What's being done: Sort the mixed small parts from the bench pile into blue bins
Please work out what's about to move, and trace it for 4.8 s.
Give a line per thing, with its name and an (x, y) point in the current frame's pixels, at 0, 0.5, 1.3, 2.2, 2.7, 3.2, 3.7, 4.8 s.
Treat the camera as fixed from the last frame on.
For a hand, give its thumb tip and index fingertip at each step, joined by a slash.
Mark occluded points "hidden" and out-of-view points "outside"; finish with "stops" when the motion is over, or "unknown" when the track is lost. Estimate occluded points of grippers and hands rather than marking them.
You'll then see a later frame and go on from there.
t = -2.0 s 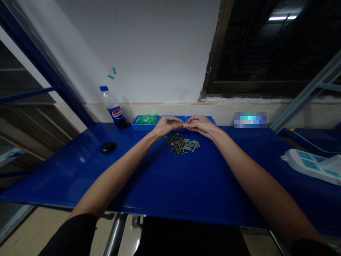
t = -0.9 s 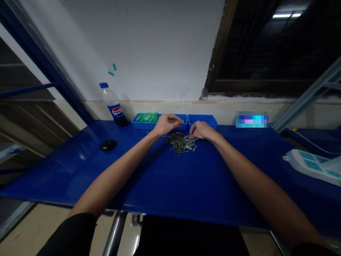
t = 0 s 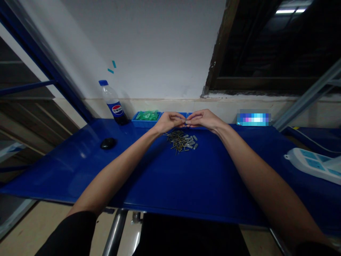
grey wall plug: hidden hidden hidden hidden (194, 136) (186, 126) (181, 120) hidden
left hand: (185, 123)/(186, 120) (180, 120)/(181, 119) (185, 123)/(187, 120) (182, 122)/(183, 121) (183, 122)/(184, 122) (186, 124)/(187, 123) (179, 120)/(179, 118) (183, 121)/(183, 121)
right hand: (186, 123)/(185, 120) (196, 140)/(193, 138) (187, 120)/(186, 120) (194, 139)/(191, 138) (195, 137)/(192, 136) (186, 125)/(188, 122) (190, 139)/(191, 135) (191, 142)/(189, 139)

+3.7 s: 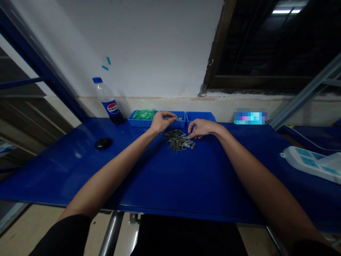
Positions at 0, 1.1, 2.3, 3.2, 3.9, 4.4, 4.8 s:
grey wall plug: hidden hidden (187, 137) (181, 119) hidden hidden hidden
left hand: (177, 119)/(176, 117) (180, 121)/(181, 120) (180, 121)/(182, 122) (179, 121)/(179, 118) (181, 123)/(183, 122) (181, 128)/(185, 128) (182, 138)/(183, 136)
right hand: (188, 139)/(188, 135) (189, 141)/(187, 139) (191, 139)/(190, 138) (189, 133)/(189, 127) (191, 148)/(191, 142) (190, 141)/(187, 134) (189, 147)/(184, 133)

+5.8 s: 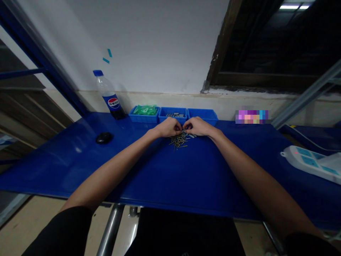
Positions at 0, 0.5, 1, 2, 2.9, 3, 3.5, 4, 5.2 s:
grey wall plug: hidden (183, 130) (183, 118) (181, 115) hidden hidden hidden hidden hidden
grey wall plug: hidden hidden hidden (189, 132) (181, 115) (180, 115) (181, 115) hidden hidden
grey wall plug: hidden hidden hidden hidden hidden hidden (190, 132) (185, 120) (182, 116)
left hand: (180, 133)/(182, 133) (180, 132)/(181, 132) (181, 119)/(182, 117) (179, 117)/(181, 116) (179, 117)/(179, 114) (178, 116)/(178, 112) (179, 117)/(181, 115) (184, 118)/(185, 118) (180, 116)/(181, 115)
right hand: (186, 132)/(182, 131) (187, 132)/(183, 131) (187, 122)/(184, 121) (191, 133)/(188, 131) (188, 128)/(186, 123) (189, 132)/(187, 126) (192, 132)/(191, 132) (185, 122)/(187, 119) (191, 134)/(191, 133)

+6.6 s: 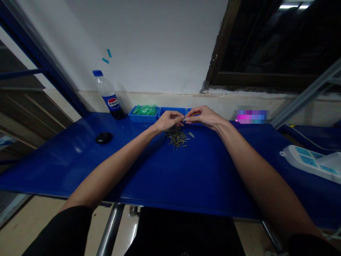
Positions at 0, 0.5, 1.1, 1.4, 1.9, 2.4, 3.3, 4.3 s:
grey wall plug: (191, 134) (191, 134) (192, 134) (191, 127) (185, 122) (181, 117) hidden hidden
left hand: (185, 118)/(186, 120) (180, 117)/(180, 115) (181, 119)/(184, 118) (181, 120)/(184, 120) (184, 121)/(186, 120) (180, 119)/(180, 117) (183, 134)/(179, 125) (183, 128)/(185, 128)
right hand: (184, 120)/(184, 119) (193, 130)/(191, 126) (195, 136)/(190, 134) (190, 125)/(188, 125) (185, 122)/(186, 119) (189, 129)/(187, 125) (198, 137)/(198, 136) (203, 123)/(202, 121)

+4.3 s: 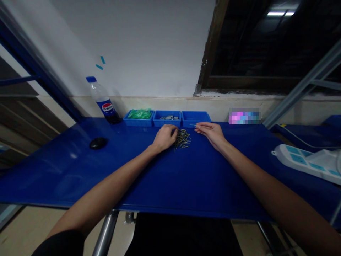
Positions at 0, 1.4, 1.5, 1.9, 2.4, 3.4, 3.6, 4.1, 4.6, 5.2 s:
dark metal screw: hidden hidden hidden hidden (180, 130) (190, 126) hidden hidden hidden hidden
left hand: (178, 131)/(180, 131) (180, 133)/(182, 130) (176, 132)/(179, 130) (171, 134)/(176, 132) (176, 131)/(179, 127) (175, 129)/(178, 129) (169, 132)/(175, 132) (169, 134)/(172, 134) (177, 130)/(178, 126) (180, 133)/(180, 130)
right hand: (196, 126)/(196, 124) (187, 131)/(186, 129) (189, 128)/(189, 124) (191, 128)/(191, 123) (189, 132)/(187, 127) (191, 127)/(191, 123) (194, 125)/(196, 116) (193, 127)/(193, 121) (187, 128)/(185, 125) (185, 134)/(184, 131)

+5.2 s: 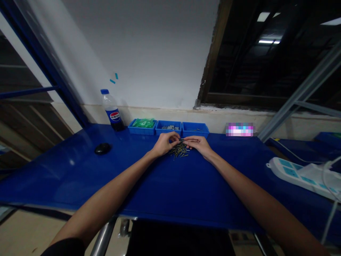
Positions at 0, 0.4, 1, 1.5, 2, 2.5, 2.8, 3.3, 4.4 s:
left hand: (180, 142)/(180, 140) (170, 141)/(178, 137) (172, 143)/(175, 144) (174, 140)/(177, 137) (179, 142)/(181, 140) (179, 142)/(181, 141) (173, 143)/(177, 143) (172, 143)/(176, 141) (177, 141)/(180, 137)
right hand: (185, 143)/(184, 140) (194, 137)/(194, 128) (194, 138)/(193, 132) (190, 140)/(188, 134) (185, 144)/(184, 141) (188, 141)/(186, 138) (192, 138)/(193, 127) (191, 138)/(191, 131) (189, 140)/(187, 134)

